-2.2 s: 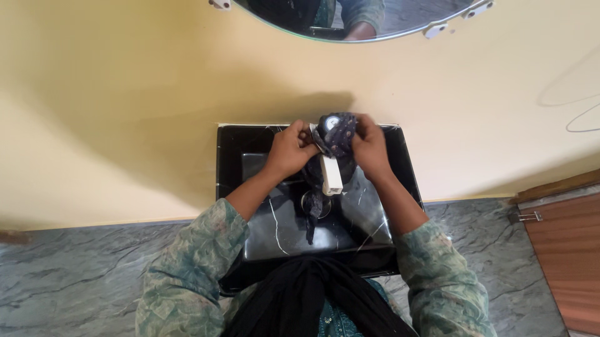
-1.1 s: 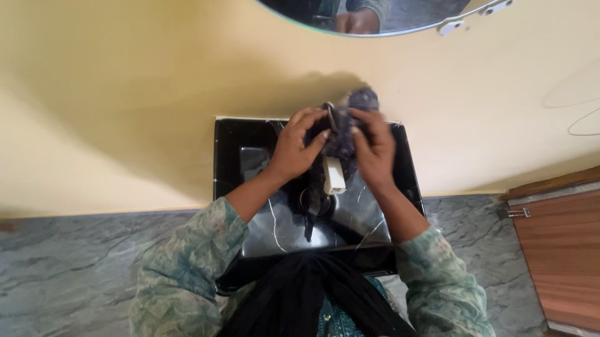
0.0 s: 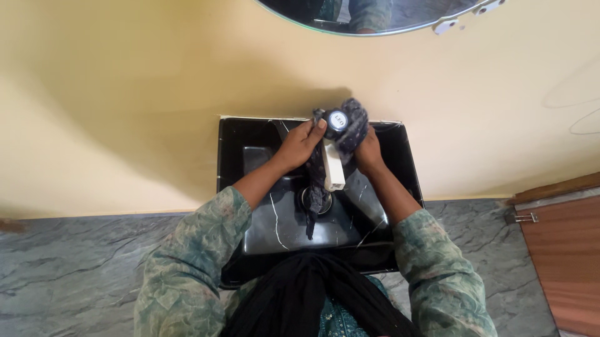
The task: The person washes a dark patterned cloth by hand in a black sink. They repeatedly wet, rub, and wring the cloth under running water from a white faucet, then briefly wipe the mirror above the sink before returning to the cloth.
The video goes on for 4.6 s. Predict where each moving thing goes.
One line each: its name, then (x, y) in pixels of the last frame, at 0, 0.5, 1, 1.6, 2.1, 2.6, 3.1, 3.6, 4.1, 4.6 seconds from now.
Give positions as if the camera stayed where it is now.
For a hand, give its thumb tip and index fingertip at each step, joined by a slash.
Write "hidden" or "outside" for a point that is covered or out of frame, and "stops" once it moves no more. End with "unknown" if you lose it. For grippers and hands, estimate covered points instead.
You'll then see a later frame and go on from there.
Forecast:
dark patterned cloth: (349, 133) (348, 137) (339, 149) (336, 142) (318, 158) (341, 124) (348, 135) (329, 149) (350, 164) (337, 120)
left hand: (323, 123)/(324, 126) (321, 134)/(323, 121) (315, 132)/(316, 123) (329, 152)/(330, 140) (314, 136)/(312, 128) (328, 129)/(330, 111) (316, 119)/(322, 121) (326, 130)/(321, 125) (329, 148)/(322, 149) (329, 142)/(322, 125)
right hand: (354, 125)/(347, 123) (360, 123)/(364, 113) (344, 134)/(340, 125) (345, 138)/(348, 135) (352, 128)/(361, 127) (360, 124)/(348, 105) (374, 118)/(354, 111) (333, 134)/(341, 109) (351, 151)/(345, 142) (345, 126)/(353, 115)

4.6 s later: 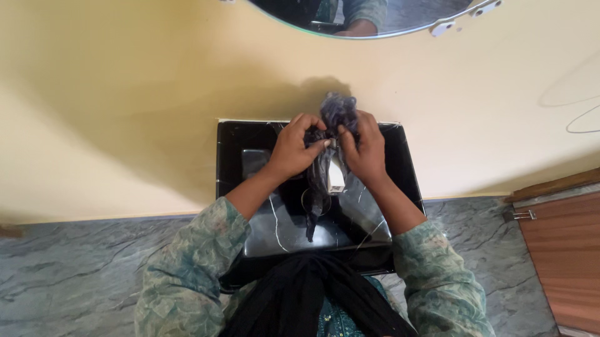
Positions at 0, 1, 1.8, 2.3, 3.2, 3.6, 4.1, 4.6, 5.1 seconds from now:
dark patterned cloth: (336, 122) (333, 122) (332, 127) (343, 141) (341, 135) (365, 139) (342, 223) (428, 94) (352, 85)
left hand: (327, 144)/(321, 128) (321, 127)/(319, 111) (326, 138)/(322, 112) (331, 140)/(316, 123) (324, 145)/(313, 128) (302, 201)/(304, 186) (320, 206)/(329, 195) (379, 152)/(358, 77) (327, 84)/(331, 48)
right hand: (343, 127)/(351, 116) (339, 134)/(342, 120) (350, 129)/(349, 108) (348, 127)/(338, 129) (351, 126)/(350, 119) (400, 112)/(395, 99) (386, 212)/(372, 201) (485, 44)/(478, 40) (401, 86)/(395, 60)

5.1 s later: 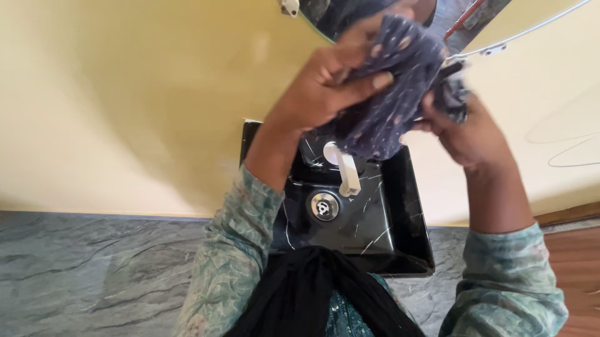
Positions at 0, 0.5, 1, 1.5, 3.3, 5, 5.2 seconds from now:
dark patterned cloth: (394, 89) (412, 84) (457, 88) (377, 77) (381, 29) hidden (296, 26)
left hand: (385, 82)/(397, 53) (371, 62)/(353, 15) (427, 134)/(434, 71) (372, 75)/(365, 25) (377, 56)/(363, 27) (291, 24)/(279, 15) (287, 23)/(272, 12)
right hand: (429, 97)/(423, 77) (453, 108)/(491, 64) (499, 76)/(525, 60) (388, 122)/(395, 79) (404, 34)/(410, 18) (299, 27)/(303, 18) (308, 42)/(303, 22)

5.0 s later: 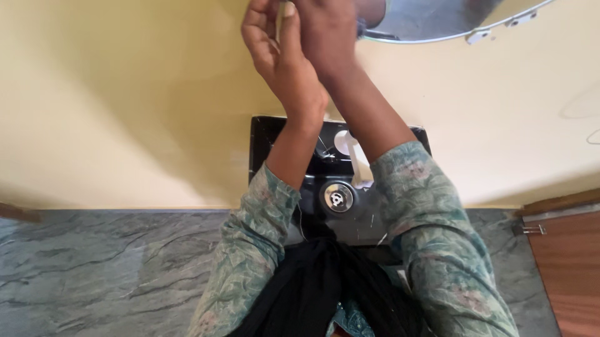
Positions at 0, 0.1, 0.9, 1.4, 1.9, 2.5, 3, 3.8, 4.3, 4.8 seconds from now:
dark patterned cloth: hidden (297, 15) (366, 30) (430, 34) (493, 40) (344, 28) (559, 86) (352, 114) (389, 158) (345, 113)
left hand: (289, 15)/(276, 6) (285, 14)/(268, 3) (345, 32)/(331, 12) (381, 49)/(365, 26) (351, 94)/(338, 70) (336, 108)/(325, 89) (339, 109)/(333, 91) (353, 112)/(347, 99) (346, 113)/(345, 116) (347, 110)/(339, 93)
right hand: (299, 16)/(304, 6) (310, 31)/(303, 10) (398, 6)/(402, 5) (414, 76)/(412, 59) (465, 63)/(477, 35) (348, 69)/(345, 34) (527, 101)/(564, 68) (357, 114)/(353, 103) (378, 131)/(377, 135) (351, 135)/(351, 115)

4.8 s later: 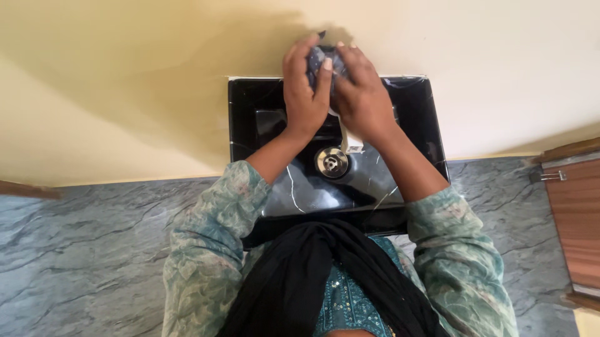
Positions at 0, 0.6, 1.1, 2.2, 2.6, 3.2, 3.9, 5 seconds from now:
dark patterned cloth: (326, 66) (348, 74) (343, 66) (350, 71) (342, 75) (344, 72) (342, 77) (347, 60)
left hand: (327, 63)/(316, 41) (354, 92)/(353, 80) (338, 67)/(335, 49) (335, 61)/(336, 51) (339, 73)/(332, 65) (332, 61)/(330, 54) (339, 67)/(329, 57) (336, 62)/(339, 51)
right hand: (336, 91)/(333, 67) (365, 109)/(362, 93) (353, 75)/(348, 49) (361, 60)/(355, 45) (354, 90)/(358, 66) (358, 60)/(357, 43) (347, 73)/(357, 57) (352, 72)/(356, 48)

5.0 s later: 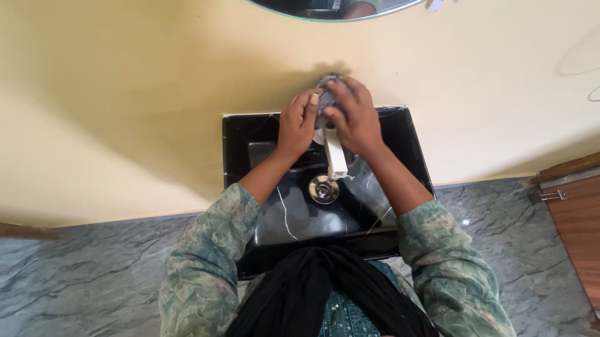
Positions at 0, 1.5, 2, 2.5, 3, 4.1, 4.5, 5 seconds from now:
dark patterned cloth: (327, 96) (328, 96) (336, 109) (337, 97) (329, 102) (345, 111) (335, 96) (337, 110)
left hand: (317, 98)/(320, 89) (330, 116)/(322, 96) (340, 122)/(331, 87) (332, 124)/(319, 88) (328, 111)/(320, 84) (336, 117)/(331, 89) (325, 115)/(306, 82) (325, 110)/(325, 81)
right hand: (332, 106)/(335, 86) (338, 107)/(335, 94) (344, 94)/(339, 88) (353, 100)/(348, 88) (334, 101)/(332, 90) (350, 97)/(339, 97) (341, 104)/(349, 86) (327, 120)/(329, 89)

